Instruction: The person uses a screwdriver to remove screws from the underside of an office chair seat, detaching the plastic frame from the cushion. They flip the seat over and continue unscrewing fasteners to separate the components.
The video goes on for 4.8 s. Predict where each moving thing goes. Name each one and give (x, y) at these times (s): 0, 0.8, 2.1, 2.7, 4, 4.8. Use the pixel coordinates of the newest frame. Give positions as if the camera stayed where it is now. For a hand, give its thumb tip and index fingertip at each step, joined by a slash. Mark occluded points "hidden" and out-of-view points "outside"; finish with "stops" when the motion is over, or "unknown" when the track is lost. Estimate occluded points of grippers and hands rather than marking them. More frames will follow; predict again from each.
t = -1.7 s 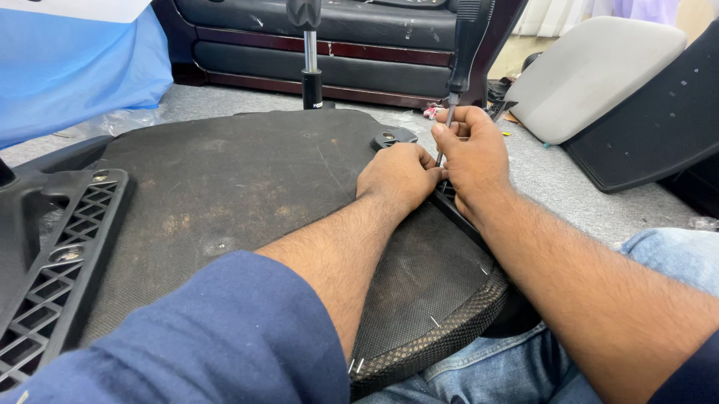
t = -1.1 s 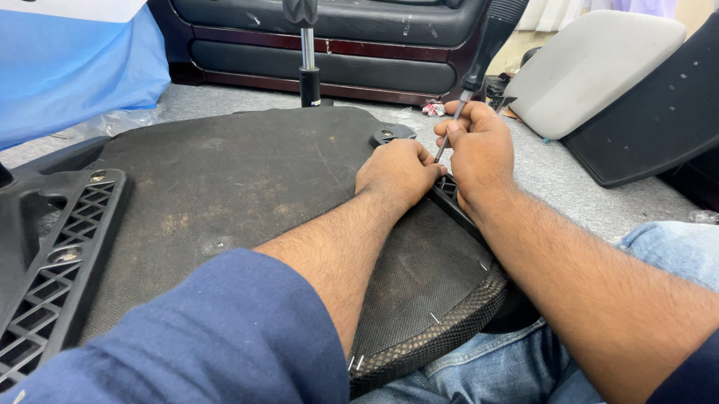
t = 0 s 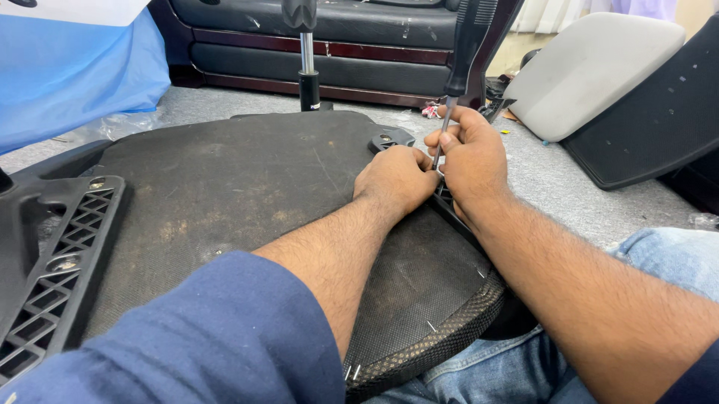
black-handled screwdriver: (454, 93) (446, 100) (463, 103) (473, 108) (453, 98) (458, 97)
right hand: (443, 136)/(439, 112) (430, 137)/(428, 136) (429, 148)/(433, 140) (435, 144)/(434, 138) (432, 148)/(440, 130) (432, 146)/(438, 128)

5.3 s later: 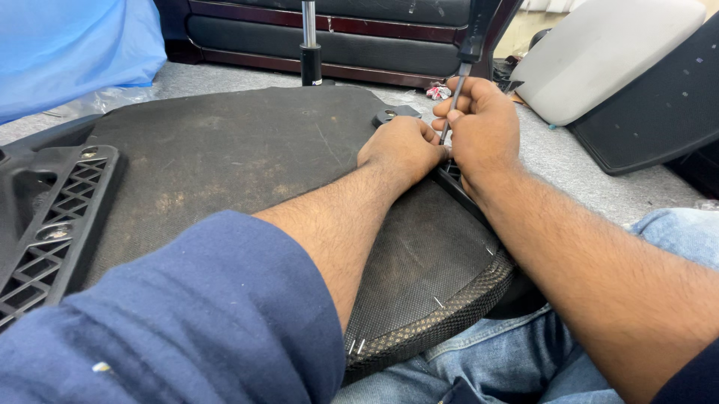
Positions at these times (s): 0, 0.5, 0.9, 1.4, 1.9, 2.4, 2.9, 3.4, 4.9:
right hand: (454, 111)/(447, 85) (442, 109)/(438, 96) (455, 103)/(448, 78) (440, 104)/(443, 89) (442, 105)/(448, 87) (442, 108)/(447, 87) (439, 105)/(454, 89) (438, 108)/(442, 85) (442, 104)/(442, 99)

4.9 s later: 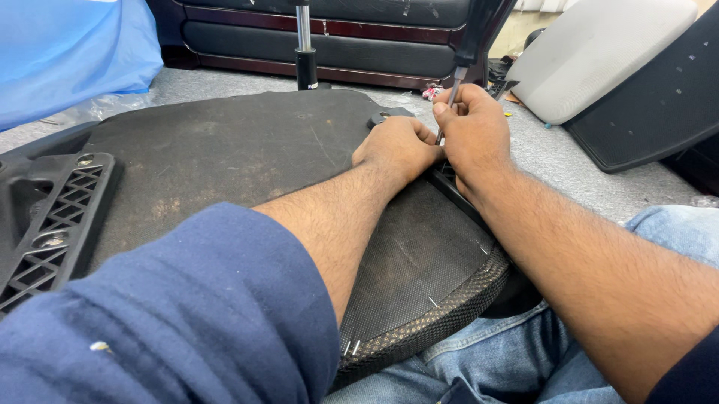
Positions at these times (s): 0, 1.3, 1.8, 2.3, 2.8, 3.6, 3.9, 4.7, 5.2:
black-handled screwdriver: (462, 67) (463, 68) (470, 70) (445, 66) (438, 66) (447, 58) (450, 60) (443, 62) (461, 67)
left hand: (446, 155)/(434, 152) (443, 155)/(428, 156) (437, 152)/(433, 151) (437, 143)/(429, 153) (438, 139)/(423, 146) (431, 144)/(427, 150) stops

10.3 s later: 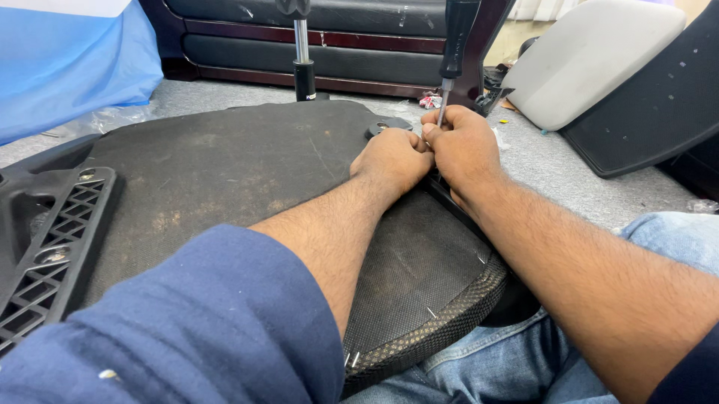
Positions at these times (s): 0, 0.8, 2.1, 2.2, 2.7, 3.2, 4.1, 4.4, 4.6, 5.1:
black-handled screwdriver: (448, 79) (447, 79) (454, 75) (446, 77) (445, 78) (454, 66) (461, 74) (413, 129) (409, 164) (410, 183)
left hand: (432, 158)/(427, 164) (432, 157)/(424, 167) (434, 153)/(427, 155) (432, 150)/(423, 160) (435, 154)/(419, 158) (434, 146)/(418, 154) (431, 163)/(424, 166) (397, 133)/(397, 136) (401, 124)/(394, 131) (416, 144)/(406, 152)
right hand: (427, 127)/(423, 126) (428, 129)/(420, 130) (427, 128)/(430, 121) (426, 128)/(426, 121) (427, 130)/(423, 126) (432, 121)/(427, 116) (439, 126)/(431, 135) (424, 175)/(431, 189) (428, 203)/(439, 216) (428, 226)/(453, 218)

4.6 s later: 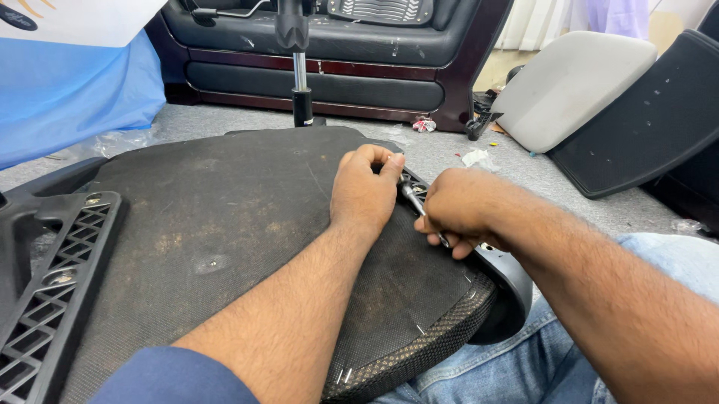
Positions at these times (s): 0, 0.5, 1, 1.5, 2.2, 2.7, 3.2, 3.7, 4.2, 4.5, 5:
black-handled screwdriver: (406, 189) (406, 207) (412, 225) stops
small metal screw: (425, 189) (420, 186) (416, 184) (463, 159) (538, 163) (546, 186) (556, 216) (558, 237) hidden hidden hidden
left hand: (398, 153)/(391, 159) (412, 171)/(403, 177) (415, 161)/(415, 167) (458, 146)/(456, 172) (526, 170)/(525, 171) (536, 190)/(528, 191) (543, 196)/(534, 203) (532, 160)/(523, 165) (343, 111)/(346, 112) (245, 141)/(244, 138) (125, 222)/(59, 189)
right hand: (424, 227)/(435, 239) (424, 250)/(447, 242) (414, 199)/(421, 176) (468, 167)/(465, 162) (544, 168)/(540, 166) (552, 188)/(549, 189) (567, 215)/(561, 216) (552, 191)/(546, 193) (381, 183)/(386, 147) (375, 185)/(377, 161) (382, 190)/(389, 163)

